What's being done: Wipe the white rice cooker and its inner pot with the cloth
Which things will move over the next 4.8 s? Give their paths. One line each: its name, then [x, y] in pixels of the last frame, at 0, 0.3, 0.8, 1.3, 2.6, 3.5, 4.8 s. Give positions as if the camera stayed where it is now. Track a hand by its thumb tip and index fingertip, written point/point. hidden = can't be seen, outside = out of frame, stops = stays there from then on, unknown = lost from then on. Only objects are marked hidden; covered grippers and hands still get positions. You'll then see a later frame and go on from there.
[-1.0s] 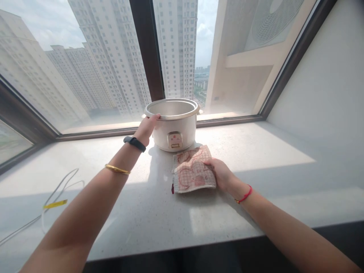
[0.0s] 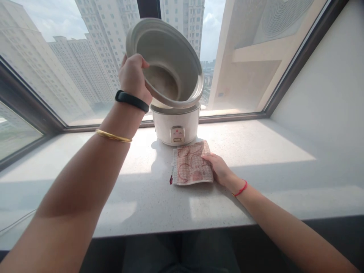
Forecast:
metal inner pot: [165, 64] [111, 108] [176, 164] [177, 168] [181, 165] [177, 165] [175, 163]
pink patterned cloth: [191, 164] [201, 167] [193, 161] [166, 191] [195, 183] [197, 175] hidden
left hand: [146, 70]/[141, 55] [95, 143]/[67, 118] [152, 190]/[134, 168] [156, 186]/[145, 168] [163, 185]/[151, 167] [152, 182]/[148, 166] [142, 178]/[143, 168]
right hand: [200, 158]/[199, 156] [204, 159]/[199, 157] [173, 172]/[176, 164] [156, 194]/[151, 174] [184, 210]/[173, 193] [186, 216]/[180, 185] unknown

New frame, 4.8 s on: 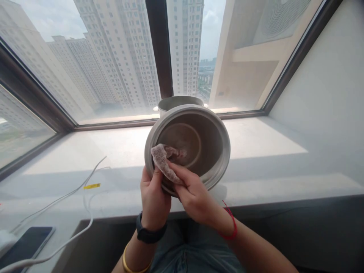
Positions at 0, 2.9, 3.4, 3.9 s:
metal inner pot: [188, 149] [183, 154] [200, 170] [163, 151]
pink patterned cloth: hidden hidden [211, 129] [206, 165]
left hand: [162, 161]/[160, 156] [175, 192]/[185, 195] [177, 196]/[169, 209] [151, 170]/[156, 160]

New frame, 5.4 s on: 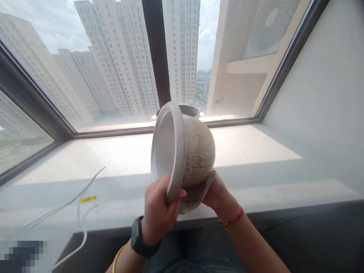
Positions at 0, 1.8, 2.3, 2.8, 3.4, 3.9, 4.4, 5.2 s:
white rice cooker body: [189, 112] [189, 112] [180, 125] [176, 128] [164, 139] [176, 143] [170, 141] [173, 143]
metal inner pot: [182, 153] [238, 126] stops
pink patterned cloth: [196, 194] [202, 192] [197, 185] [201, 181] [186, 155] [157, 157] [167, 151] [180, 143]
left hand: [182, 186]/[178, 199] [153, 121]/[154, 123] [165, 113]/[161, 113] unknown
right hand: [194, 164]/[188, 167] [251, 127]/[252, 130] [185, 198]/[182, 174] [205, 182]/[195, 168] [177, 161]/[181, 161] [155, 137]/[145, 142] unknown

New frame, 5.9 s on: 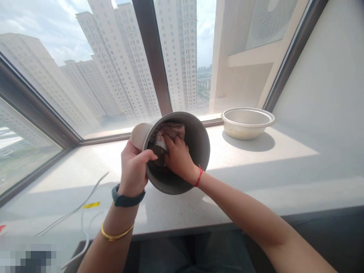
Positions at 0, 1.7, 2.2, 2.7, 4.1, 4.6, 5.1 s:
white rice cooker body: [176, 153] [178, 140] [180, 144] [180, 139] [181, 142] stops
pink patterned cloth: [168, 138] [218, 140] [191, 144] [169, 147] [210, 144] [203, 176] [284, 157]
left hand: [156, 152]/[150, 136] [154, 131]/[151, 126] [158, 132]/[154, 135] [155, 130]/[152, 133] [156, 131]/[155, 132] [155, 129]/[155, 130] [143, 144]/[142, 142]
right hand: [167, 154]/[162, 136] [217, 136]/[215, 133] unknown

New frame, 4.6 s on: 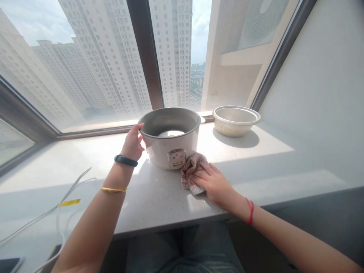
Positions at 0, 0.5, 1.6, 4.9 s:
white rice cooker body: [171, 140] [226, 118] stops
metal inner pot: [235, 121] [235, 121] hidden [229, 101]
pink patterned cloth: [193, 173] [267, 154] [258, 160] [253, 153]
left hand: [145, 124]/[145, 126] [131, 140]/[131, 138] [139, 146]/[137, 142] [183, 154]/[188, 155]
right hand: [203, 184]/[191, 181] [285, 164]/[269, 156] unknown

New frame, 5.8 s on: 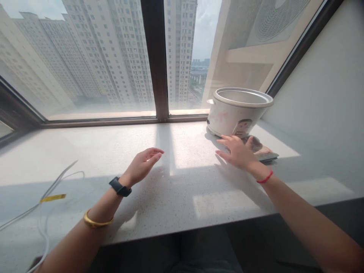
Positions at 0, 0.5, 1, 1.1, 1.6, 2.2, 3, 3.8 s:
left hand: [162, 154]/[164, 154] [143, 146]/[145, 142] [153, 154]/[152, 144] [151, 153]/[151, 147] [151, 152]/[147, 140] [153, 153]/[152, 147] [151, 154]/[152, 150] [153, 156]/[155, 155]
right hand: [217, 150]/[217, 142] [204, 140]/[204, 145] [199, 155]/[202, 132] [198, 154]/[203, 133] [202, 146]/[207, 134] [200, 146]/[201, 140] [201, 148]/[197, 146] [201, 148]/[198, 146]

